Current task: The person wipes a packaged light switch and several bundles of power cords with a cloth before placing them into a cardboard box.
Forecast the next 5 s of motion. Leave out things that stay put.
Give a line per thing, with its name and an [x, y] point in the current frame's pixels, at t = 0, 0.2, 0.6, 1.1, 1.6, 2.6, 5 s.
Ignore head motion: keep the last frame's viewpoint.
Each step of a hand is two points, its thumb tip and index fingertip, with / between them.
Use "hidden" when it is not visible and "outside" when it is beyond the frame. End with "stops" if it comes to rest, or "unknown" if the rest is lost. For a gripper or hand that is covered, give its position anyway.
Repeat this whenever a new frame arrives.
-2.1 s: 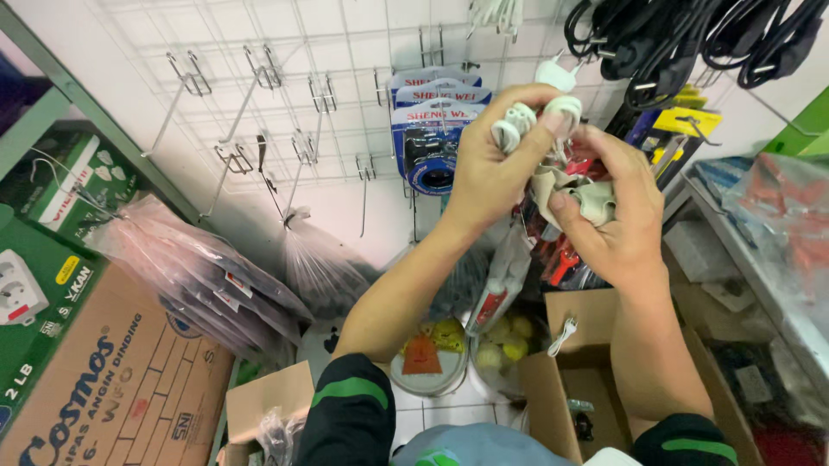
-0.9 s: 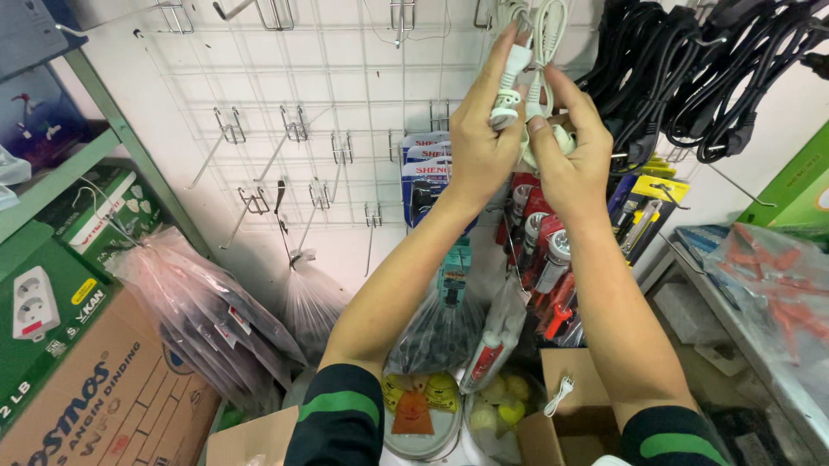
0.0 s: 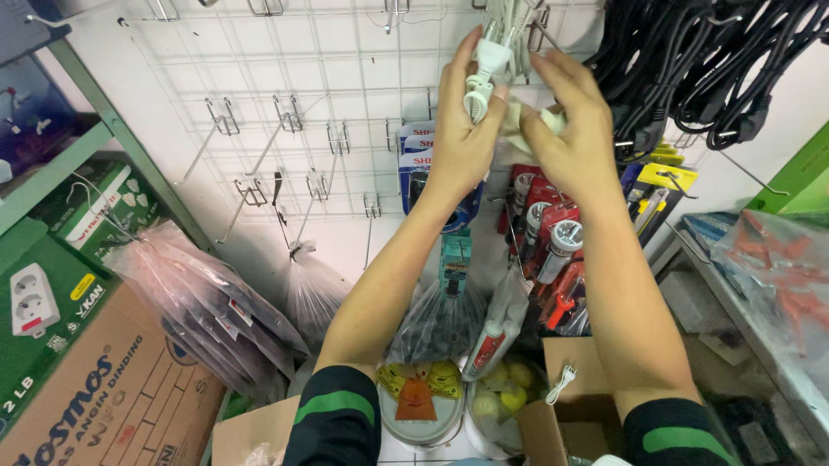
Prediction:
pale green cloth: [531, 126] [565, 154] [588, 157] [554, 190] [558, 166] [554, 190] hidden
bundled white power cord: [488, 67] [518, 96] [548, 145] [544, 124] [557, 88] hidden hidden
bundled white power cord: [475, 101] [494, 126] [480, 167] [490, 133] [520, 66] [490, 113] [524, 58]
left hand: [500, 90]/[479, 32] [506, 150]/[514, 66] [521, 147]/[545, 102] [535, 117]/[541, 102] [566, 54]/[553, 37] [517, 87]/[547, 46] [541, 53]/[524, 27]
right hand: [529, 109]/[536, 62] [569, 135]/[596, 67] [580, 133]/[588, 124] [558, 159]/[574, 139] [557, 123]/[579, 65] [554, 153]/[562, 107] unknown

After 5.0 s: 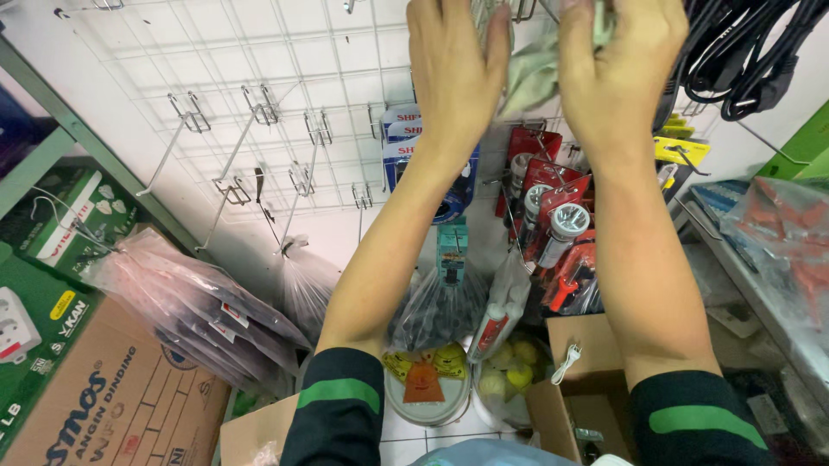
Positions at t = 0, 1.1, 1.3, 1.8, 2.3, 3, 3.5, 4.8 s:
pale green cloth: hidden [597, 410] [603, 404] [608, 400] [640, 407] [668, 417] [598, 382] [595, 400]
bundled white power cord: [566, 364] [566, 364] [566, 364] [617, 402] [634, 387] [579, 379] [565, 413] [569, 375]
left hand: [503, 15]/outside [611, 414]/[605, 406] [610, 413]/[613, 398] [610, 411]/[619, 385] [649, 390]/[650, 388] [592, 377]/[597, 375] [591, 403]/[592, 386] [563, 371]/[579, 370]

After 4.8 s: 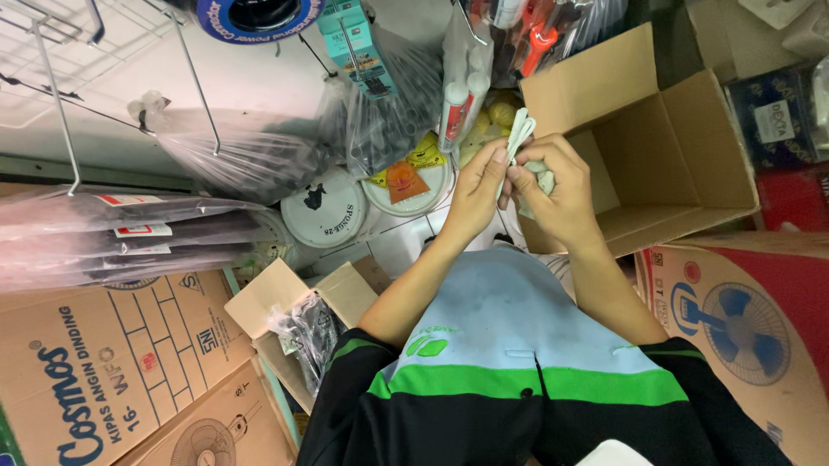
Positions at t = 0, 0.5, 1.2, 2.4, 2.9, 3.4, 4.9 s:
pale green cloth: [540, 181] [538, 180] [522, 199] [576, 134] [525, 213] [524, 209] [537, 197]
bundled white power cord: [516, 145] [503, 135] [512, 150] [504, 148] [512, 162] [512, 161] [521, 160]
left hand: [501, 152]/[523, 142] [492, 151]/[496, 137] [504, 165]/[503, 149] [495, 163]/[500, 153] [502, 176]/[502, 155] [502, 177]/[504, 156] [515, 174]/[521, 164]
right hand: [511, 171]/[519, 160] [522, 153]/[520, 149] [510, 167]/[509, 161] [512, 172]/[514, 166] [511, 177]/[500, 178] [508, 181]/[508, 174] [525, 183]/[528, 177]

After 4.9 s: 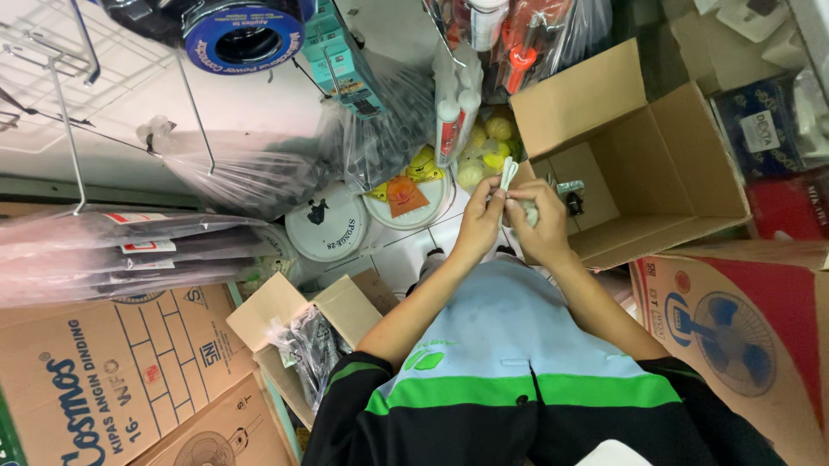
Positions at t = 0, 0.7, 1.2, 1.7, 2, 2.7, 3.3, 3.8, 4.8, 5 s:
pale green cloth: [525, 214] [533, 219] [518, 184] [536, 170] [556, 155] [528, 162] [508, 144] [551, 151] [425, 4] outside
bundled white power cord: [506, 179] [512, 176] [511, 210] [510, 203] [512, 184] [550, 149] [462, 115] [503, 226] hidden hidden
left hand: [504, 191]/[510, 181] [510, 191]/[515, 173] [519, 214]/[526, 203] [515, 209]/[515, 185] [515, 189]/[517, 168] [511, 155]/[515, 129] [479, 98]/[478, 79] [464, 107]/[479, 35] unknown
right hand: [513, 200]/[516, 194] [525, 196]/[524, 188] [530, 172]/[527, 168] [539, 162]/[538, 148] [565, 143]/[568, 121] [524, 174]/[527, 147] [491, 146]/[502, 119] [556, 98]/[581, 0] outside unknown

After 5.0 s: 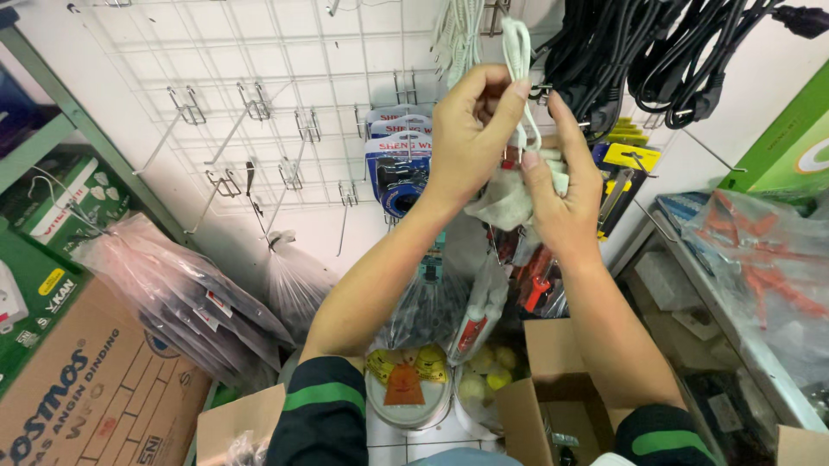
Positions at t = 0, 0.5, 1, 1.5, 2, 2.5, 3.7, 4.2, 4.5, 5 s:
pale green cloth: [516, 194] [481, 137] [485, 121] [502, 139] [542, 263] [587, 396] hidden hidden hidden [630, 447]
bundled white power cord: [521, 84] [501, 30] [497, 26] [467, 24] [467, 24] hidden hidden hidden hidden hidden
thin bundled white power cord: [570, 447] [570, 447] [570, 447] [570, 447] [570, 447] [570, 447] [570, 447] [570, 447] [590, 443] [639, 433]
left hand: [523, 87]/[521, 87] [506, 8]/[500, 17] outside/[493, 5] [485, 44]/[457, 30] [539, 273]/[546, 238] [585, 399]/[587, 366] [618, 426]/[623, 419] [628, 425]/[625, 415] [622, 426]/[622, 421] [601, 404]/[616, 428]
right hand: [525, 156]/[543, 108] [504, 88]/[509, 38] [500, 75]/[504, 13] [508, 102]/[512, 62] [561, 287]/[555, 243] [602, 393]/[604, 381] [597, 451]/[596, 451] [591, 450]/[591, 451] [610, 445]/[611, 445] [640, 436]/[640, 430]

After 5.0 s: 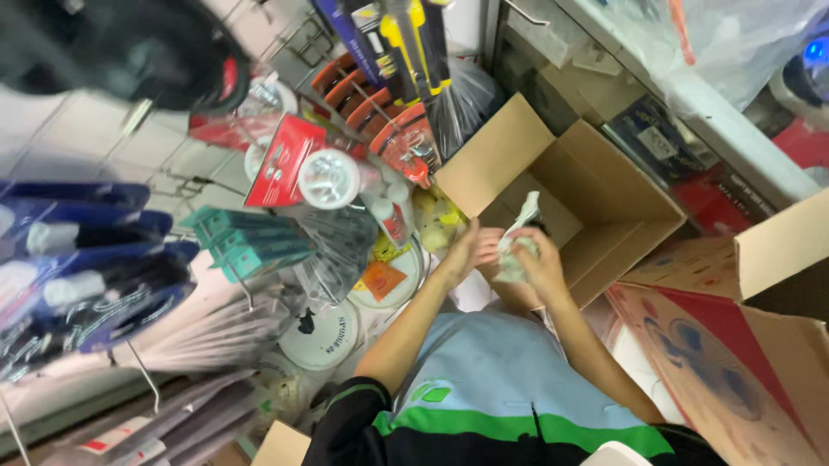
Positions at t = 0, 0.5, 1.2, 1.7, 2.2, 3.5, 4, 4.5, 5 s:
pale green cloth: [512, 261] [529, 290] [438, 338] [416, 368] [422, 385] [421, 384] [415, 385] [422, 395] [435, 389]
thin bundled white power cord: [521, 220] [456, 266] [429, 343] [398, 375] [362, 359] [388, 351] [385, 349] [392, 353] [406, 344]
left hand: [476, 226]/[499, 235] [456, 267]/[467, 267] [430, 368]/[426, 352] [399, 396]/[379, 385] [381, 382]/[393, 362] [389, 389]/[384, 363] [389, 374]/[387, 347] [393, 369]/[400, 350] [394, 390]/[389, 370]
right hand: [516, 246]/[514, 238] [555, 268]/[529, 257] [423, 329]/[424, 319] [400, 359]/[401, 350] [414, 379]/[420, 359] [402, 371]/[396, 362] [397, 385]/[395, 373] [403, 386]/[399, 382] [412, 374]/[408, 372]

